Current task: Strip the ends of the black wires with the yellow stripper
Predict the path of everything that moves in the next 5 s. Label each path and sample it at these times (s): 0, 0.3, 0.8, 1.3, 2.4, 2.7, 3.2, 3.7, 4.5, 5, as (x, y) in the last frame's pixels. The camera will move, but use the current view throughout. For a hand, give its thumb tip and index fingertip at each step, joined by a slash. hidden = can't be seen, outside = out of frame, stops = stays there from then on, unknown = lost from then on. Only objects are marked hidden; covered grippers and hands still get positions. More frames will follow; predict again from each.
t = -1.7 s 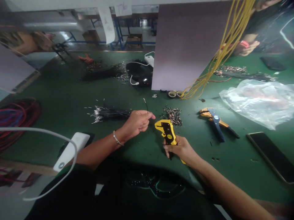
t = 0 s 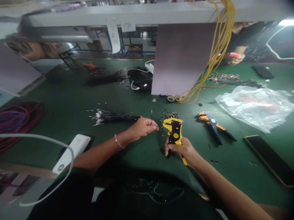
yellow wire stripper: (175, 133) (179, 129) (163, 146) (160, 152) (163, 154) stops
short black wire: (152, 120) (150, 120) (149, 118) (151, 124) (162, 141) (161, 141) (164, 142) (165, 138) (160, 134) (159, 133)
left hand: (156, 128)/(157, 130) (155, 127)/(156, 129) (154, 126)/(154, 128) (155, 128)/(156, 132) (160, 142)/(156, 149) (159, 143)/(155, 149) (160, 145)/(155, 149) (161, 142)/(156, 146) (161, 139)/(160, 145) (160, 137)/(159, 142)
right hand: (167, 145)/(168, 143) (171, 141)/(171, 138) (167, 152)/(168, 144) (166, 158)/(167, 149) (167, 144)/(166, 150) (166, 144)/(165, 148) (166, 147)/(170, 150) (167, 143)/(168, 146) (165, 140)/(165, 141) (167, 139)/(166, 138)

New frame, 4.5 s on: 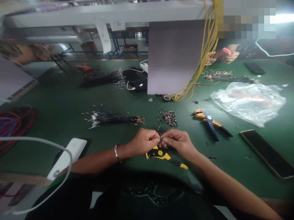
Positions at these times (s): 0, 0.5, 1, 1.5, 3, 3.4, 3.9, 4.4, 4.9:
yellow wire stripper: (161, 154) (161, 154) (161, 154) (161, 154) (161, 151) (174, 130) (171, 129) (168, 129) (165, 130)
short black wire: (157, 134) (157, 133) (156, 132) (154, 131) (148, 125) (144, 119) (147, 122) (150, 124) (152, 124)
left hand: (158, 139)/(157, 145) (157, 137)/(156, 142) (158, 138)/(157, 143) (157, 138)/(156, 142) (154, 130)/(153, 134) (151, 126)/(152, 128) (156, 130)/(156, 131) (159, 133)/(157, 135) (160, 132)/(157, 136)
right hand: (162, 140)/(162, 141) (164, 138)/(163, 138) (162, 140)/(162, 139) (162, 140)/(161, 140) (173, 158)/(166, 145) (179, 145)/(171, 137) (173, 148)/(165, 134) (171, 150)/(162, 139) (168, 148)/(160, 141)

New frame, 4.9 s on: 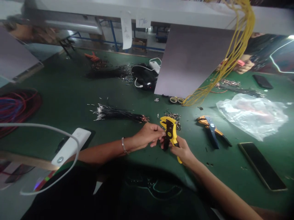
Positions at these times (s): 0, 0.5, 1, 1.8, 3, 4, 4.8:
yellow wire stripper: (170, 131) (169, 133) (165, 136) (165, 135) (172, 131) (177, 129) (185, 124)
short black wire: (158, 125) (158, 125) (159, 126) (159, 126) (158, 129) (155, 126) (159, 131)
left hand: (165, 133)/(162, 137) (165, 134)/(162, 136) (164, 139)/(161, 137) (161, 139)/(161, 137) (167, 137)/(164, 137) (166, 133)/(165, 133) (163, 136)/(162, 139)
right hand: (171, 149)/(164, 142) (166, 145)/(165, 143) (169, 146)/(167, 139) (169, 146)/(167, 140) (169, 145)/(169, 142) (171, 144)/(170, 137) (180, 140)/(176, 130)

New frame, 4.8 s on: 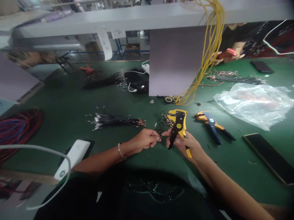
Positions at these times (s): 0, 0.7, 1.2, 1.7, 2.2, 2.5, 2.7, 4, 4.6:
yellow wire stripper: (179, 124) (186, 122) (190, 121) (191, 121) (185, 131) (177, 133) (177, 130) (172, 133) (167, 137)
short black wire: (155, 134) (156, 133) (150, 129) (142, 120) (161, 134) (155, 134) (150, 135) (151, 140) (152, 138)
left hand: (160, 138)/(160, 141) (159, 137)/(163, 135) (152, 129)/(154, 132) (143, 118)/(144, 120) (162, 133)/(164, 137) (158, 131)/(159, 134) (154, 129)/(157, 128) (155, 139)/(158, 139) (156, 135)/(160, 137)
right hand: (176, 141)/(171, 131) (184, 143)/(175, 130) (188, 143)/(178, 130) (188, 144)/(179, 131) (178, 155)/(171, 143) (173, 156)/(164, 142) (174, 151)/(166, 138) stops

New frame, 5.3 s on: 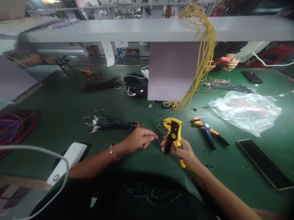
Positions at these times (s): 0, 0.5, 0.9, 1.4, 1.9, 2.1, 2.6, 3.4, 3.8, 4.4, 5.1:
yellow wire stripper: (175, 133) (172, 135) (162, 143) (161, 145) (161, 145) (160, 145) (163, 144) (167, 140) (169, 140) (168, 142) (167, 143)
short black wire: (148, 142) (145, 149) (145, 152) (146, 152) (145, 152) (145, 152) (145, 151) (144, 148) (151, 132) (151, 134) (151, 136)
left hand: (154, 138)/(157, 140) (157, 141)/(157, 145) (159, 146)/(159, 149) (160, 149)/(159, 152) (160, 150)/(159, 153) (159, 150)/(161, 152) (158, 146)/(160, 148) (152, 136)/(154, 140) (147, 134)/(152, 135) (146, 136)/(147, 139) (148, 136)/(151, 139)
right hand: (172, 152)/(165, 140) (170, 154)/(162, 141) (168, 156)/(160, 142) (168, 157)/(161, 141) (167, 157)/(162, 145) (165, 156)/(162, 147) (165, 156)/(162, 149) (165, 158)/(161, 148) (170, 161)/(162, 149) (171, 163)/(160, 152) (170, 165)/(160, 154)

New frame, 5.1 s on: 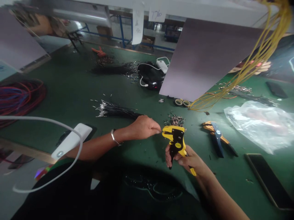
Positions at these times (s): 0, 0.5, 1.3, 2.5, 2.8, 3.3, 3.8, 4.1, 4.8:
yellow wire stripper: (178, 141) (177, 142) (176, 142) (168, 148) (163, 150) (161, 152) (162, 148) (158, 150) (162, 149)
short black wire: (161, 131) (160, 132) (160, 132) (155, 110) (158, 116) (161, 120) (160, 118) (160, 119) (162, 122)
left hand: (158, 130)/(160, 134) (157, 131)/(155, 138) (157, 132)/(160, 136) (157, 114)/(161, 115) (158, 122)/(160, 125) (160, 125)/(158, 129) (160, 126)/(159, 129) (158, 126)/(158, 129) (158, 128)/(158, 131)
right hand: (179, 164)/(168, 151) (177, 165)/(168, 152) (174, 162)/(171, 156) (166, 161)/(166, 159) (169, 162)/(165, 156) (170, 163)/(165, 158) (170, 162)/(164, 155) (169, 162)/(164, 155) (171, 166)/(168, 160)

